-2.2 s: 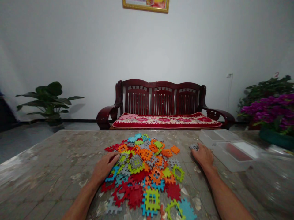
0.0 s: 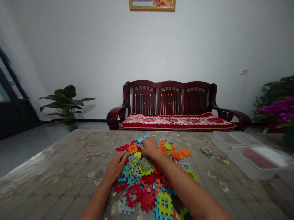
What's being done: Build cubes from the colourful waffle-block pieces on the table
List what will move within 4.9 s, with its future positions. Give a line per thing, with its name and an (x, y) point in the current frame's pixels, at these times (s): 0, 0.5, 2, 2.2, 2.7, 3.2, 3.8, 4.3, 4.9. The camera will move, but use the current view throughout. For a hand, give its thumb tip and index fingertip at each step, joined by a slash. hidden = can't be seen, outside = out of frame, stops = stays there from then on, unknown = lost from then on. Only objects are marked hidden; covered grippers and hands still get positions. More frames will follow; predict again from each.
grey waffle block: hidden hidden hidden hidden hidden hidden (169, 139) (182, 142) (207, 147)
right hand: (141, 146)/(143, 145) (141, 144)/(141, 144) (208, 148)/(212, 145) (208, 148)/(212, 146) (206, 151)/(209, 145) (206, 150)/(206, 143) (173, 144)/(168, 135) (184, 146)/(183, 136) (206, 150)/(212, 144)

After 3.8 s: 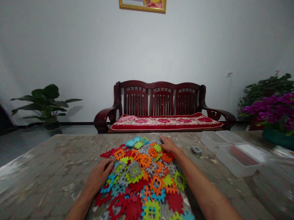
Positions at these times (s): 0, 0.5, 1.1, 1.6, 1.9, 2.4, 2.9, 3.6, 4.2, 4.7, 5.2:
grey waffle block: (160, 141) (173, 144) (197, 148) (196, 147) (196, 148) stops
orange waffle block: hidden hidden hidden hidden hidden hidden hidden hidden hidden (164, 146) (178, 145)
right hand: (164, 146)/(159, 136) (175, 147)/(174, 137) (196, 150)/(201, 144) (196, 151)/(199, 144) (196, 149)/(197, 141) (179, 157)/(175, 151) (181, 156)/(176, 149) (179, 152)/(177, 148) (165, 152)/(161, 144) (166, 149)/(160, 142) (181, 146)/(178, 140)

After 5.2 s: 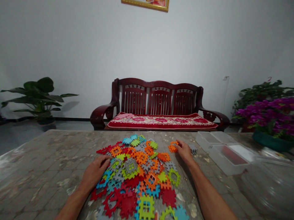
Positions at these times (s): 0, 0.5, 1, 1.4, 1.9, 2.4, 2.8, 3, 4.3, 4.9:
solid orange waffle block: (164, 157) (164, 157) (162, 156) (159, 154) (148, 154) stops
orange waffle block: hidden hidden hidden hidden hidden (165, 156) (173, 145) (173, 146) stops
right hand: (176, 146)/(174, 140) (173, 150)/(174, 143) (163, 157)/(160, 147) (159, 160)/(155, 148) (167, 161)/(162, 150) (167, 159)/(161, 148) (174, 149)/(173, 136) (175, 149)/(173, 137) (153, 153)/(149, 146) (141, 161)/(139, 145)

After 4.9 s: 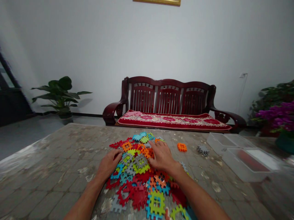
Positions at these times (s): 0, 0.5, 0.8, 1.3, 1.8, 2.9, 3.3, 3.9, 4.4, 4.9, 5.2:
orange waffle block: (150, 153) (173, 137) (186, 141) (181, 144) (181, 145) (183, 146) hidden hidden hidden hidden hidden
orange waffle block: hidden hidden hidden (164, 163) (164, 163) (164, 161) (181, 142) (182, 144) stops
right hand: (151, 157)/(149, 141) (172, 139)/(176, 129) (186, 142)/(191, 136) (179, 146)/(186, 139) (181, 148)/(187, 140) (165, 167)/(165, 160) (181, 146)/(182, 144) (181, 147)/(187, 141) (180, 147)/(187, 141) (163, 149)/(159, 144) (149, 152)/(150, 148)

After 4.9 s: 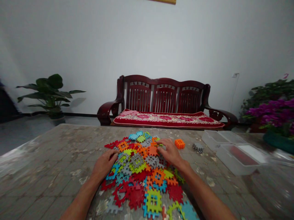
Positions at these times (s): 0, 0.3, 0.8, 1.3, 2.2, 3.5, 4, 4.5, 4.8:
orange waffle block: hidden hidden (149, 140) (180, 147) (179, 141) stops
right hand: (159, 147)/(155, 143) (145, 151)/(147, 147) (151, 140)/(151, 141) (178, 149)/(176, 151) (178, 143)/(180, 140) (178, 145)/(185, 138) (180, 145)/(180, 141) (174, 153)/(176, 154) (176, 154)/(177, 154)

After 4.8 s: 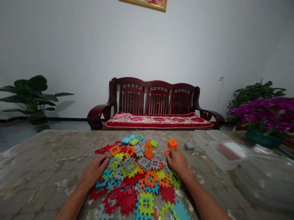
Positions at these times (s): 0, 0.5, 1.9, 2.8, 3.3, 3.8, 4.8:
orange waffle frame piece: (167, 153) (173, 142) stops
grey waffle frame piece: hidden hidden (169, 154) (175, 154) stops
right hand: (169, 155)/(170, 155) (174, 144)/(175, 140) (174, 155)/(171, 153) (177, 158)/(177, 150) (180, 155)/(181, 150) (188, 149)/(192, 142) (178, 160)/(175, 158)

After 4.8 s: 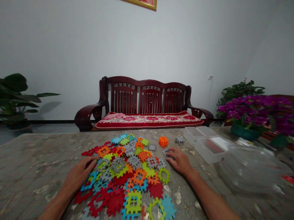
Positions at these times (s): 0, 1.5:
grey waffle frame piece: (167, 152) (172, 144)
right hand: (168, 157)/(165, 155) (157, 151)/(152, 147)

